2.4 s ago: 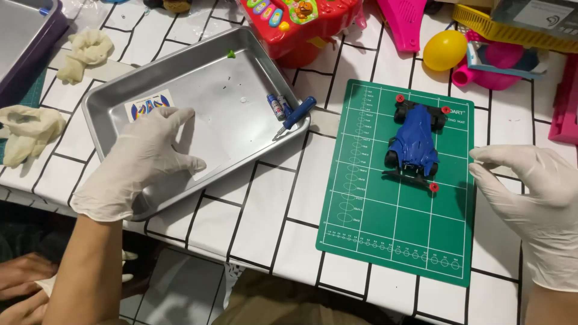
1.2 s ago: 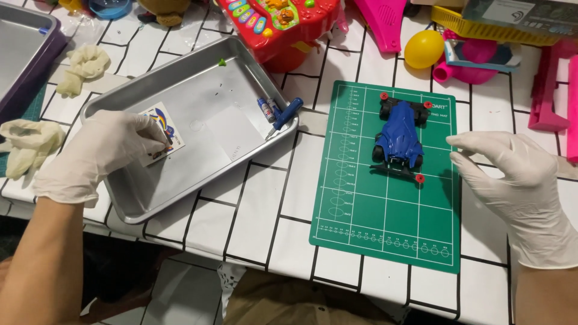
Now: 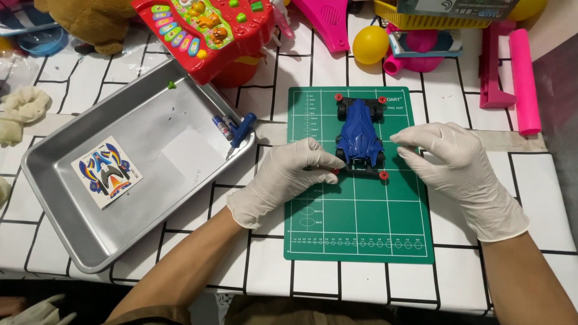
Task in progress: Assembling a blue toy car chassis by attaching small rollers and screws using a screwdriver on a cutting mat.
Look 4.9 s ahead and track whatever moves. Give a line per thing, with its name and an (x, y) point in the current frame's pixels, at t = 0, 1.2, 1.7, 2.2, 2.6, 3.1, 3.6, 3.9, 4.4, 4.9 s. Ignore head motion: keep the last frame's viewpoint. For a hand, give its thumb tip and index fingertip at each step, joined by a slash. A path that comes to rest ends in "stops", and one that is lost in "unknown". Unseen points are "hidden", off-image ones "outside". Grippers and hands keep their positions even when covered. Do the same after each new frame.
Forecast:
blue-handled screwdriver: (241, 134) (241, 134) (241, 134) (265, 139) (289, 145) (330, 156) (384, 183) (404, 160) (402, 155) (404, 151)
left hand: (338, 185)/(343, 166) (334, 180)/(343, 167) (326, 181)/(342, 163) (302, 126)/(292, 119) (257, 128)/(258, 114) (363, 206)/(374, 190) (337, 154)/(327, 144) (181, 118)/(182, 106) (179, 131)/(188, 125) (169, 121)/(177, 111)
right hand: (399, 145)/(398, 139) (401, 144)/(398, 138) (402, 146)/(400, 140) (407, 141)/(405, 137) (405, 141)/(402, 137) (369, 177)/(379, 146) (370, 176)/(372, 163) (390, 152)/(393, 139) (390, 148)/(391, 136) (392, 144)/(394, 133)

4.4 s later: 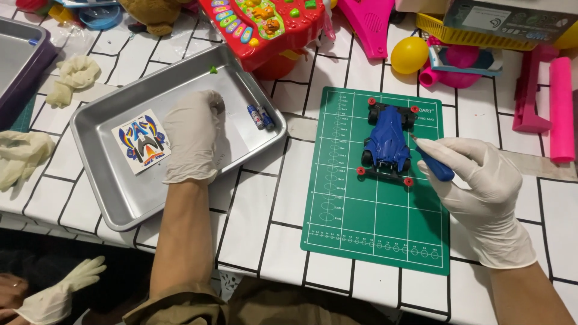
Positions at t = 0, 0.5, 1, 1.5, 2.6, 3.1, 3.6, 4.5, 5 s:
blue-handled screwdriver: (433, 163) (436, 159) (457, 149) (426, 161) (421, 165) (415, 167) (414, 171) (410, 159) (385, 155)
left hand: (213, 115)/(222, 111) (204, 106)/(212, 98) (358, 141)/(371, 119) (370, 159)/(383, 135) (369, 158)/(383, 135) (368, 156)/(383, 134) (370, 164)/(387, 139) (353, 157)/(359, 156) (354, 158)/(360, 166)
right hand: (420, 156)/(424, 143) (423, 152)/(427, 141) (439, 156)/(476, 126) (419, 168)/(439, 151) (414, 172)/(428, 155) (414, 176)/(419, 154) (410, 178)/(417, 158) (406, 167)/(424, 136) (388, 154)/(400, 130)

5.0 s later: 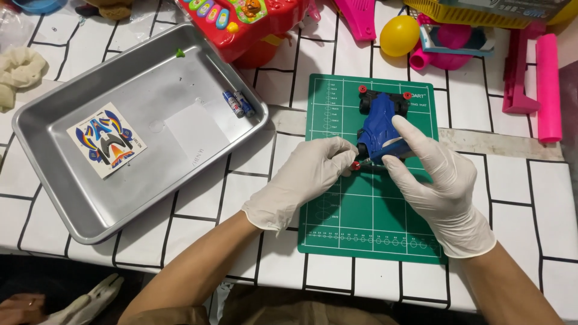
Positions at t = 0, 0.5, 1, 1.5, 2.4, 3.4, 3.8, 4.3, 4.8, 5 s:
blue-handled screwdriver: (388, 152) (386, 153) (382, 156) (378, 163) (380, 162) (381, 163) (380, 165) (377, 168) stops
left hand: (351, 152)/(357, 159) (343, 157)/(357, 155) (349, 164)/(363, 159) (354, 172)/(363, 165) (353, 173)/(361, 170) stops
right hand: (388, 148)/(403, 122) (387, 149)/(398, 124) (382, 151)/(390, 130) (380, 160)/(378, 143) (371, 162)/(383, 138) (381, 164)/(382, 140) (381, 166)/(380, 145) (386, 168)/(377, 151) (378, 174)/(381, 151) (378, 170)/(381, 154)

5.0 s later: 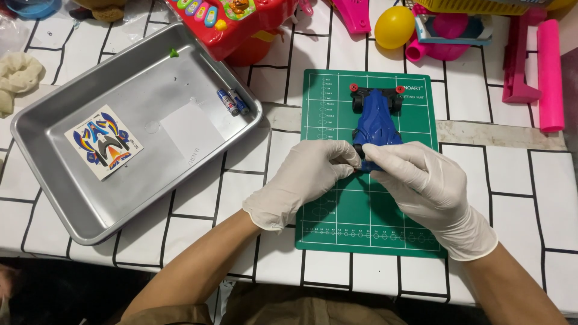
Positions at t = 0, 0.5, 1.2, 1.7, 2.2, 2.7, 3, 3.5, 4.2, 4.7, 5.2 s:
blue-handled screwdriver: (370, 165) (369, 167) (384, 165) (429, 145) (454, 134) (405, 149) (388, 149) (384, 155) (382, 157) (380, 160) (378, 162)
left hand: (349, 169)/(359, 167) (350, 170)/(358, 167) (352, 170)/(361, 167) (345, 167)/(357, 160) (327, 155)/(331, 147) (337, 177)/(343, 163) (355, 178)/(358, 166) (354, 171)/(359, 166) stops
right hand: (372, 165)/(373, 149) (374, 165)/(374, 151) (377, 171)/(387, 144) (426, 144)/(449, 119) (450, 134)/(475, 117) (396, 156)/(420, 120) (379, 154)/(397, 116) (375, 159)/(390, 127) (372, 162)/(383, 133) (374, 165)/(380, 137) (379, 160)/(380, 141)

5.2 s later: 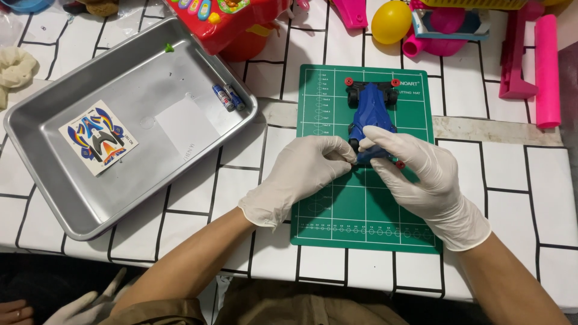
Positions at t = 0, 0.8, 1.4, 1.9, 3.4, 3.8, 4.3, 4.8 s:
blue-handled screwdriver: (372, 155) (368, 159) (368, 157) (367, 159) (365, 160) (366, 159) (366, 160) (407, 148)
right hand: (373, 154)/(374, 134) (370, 161)/(372, 144) (381, 156)/(376, 139) (374, 156)/(373, 143) (371, 160)/(369, 140) (372, 157)/(371, 138) (368, 157)/(367, 141) (399, 148)/(429, 118)

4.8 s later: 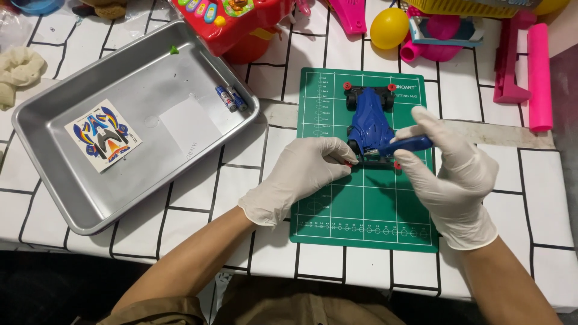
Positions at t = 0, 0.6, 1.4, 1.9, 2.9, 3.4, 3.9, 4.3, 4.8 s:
blue-handled screwdriver: (403, 146) (457, 112) (463, 110) (448, 114) (426, 136) stops
left hand: (349, 172)/(355, 164) (232, 151)/(232, 135) (117, 155)/(131, 150) (274, 146)/(290, 125) (374, 154)/(386, 121) (376, 150)/(384, 118) (375, 150)/(385, 120) (375, 144)/(383, 113) (373, 140)/(380, 112)
right hand: (395, 147)/(423, 118) (458, 109)/(496, 84) (466, 108)/(494, 84) (451, 109)/(473, 87) (427, 138)/(447, 114) (429, 139)/(449, 116) (430, 138)/(452, 114) (427, 138)/(446, 121) (427, 141)/(445, 120)

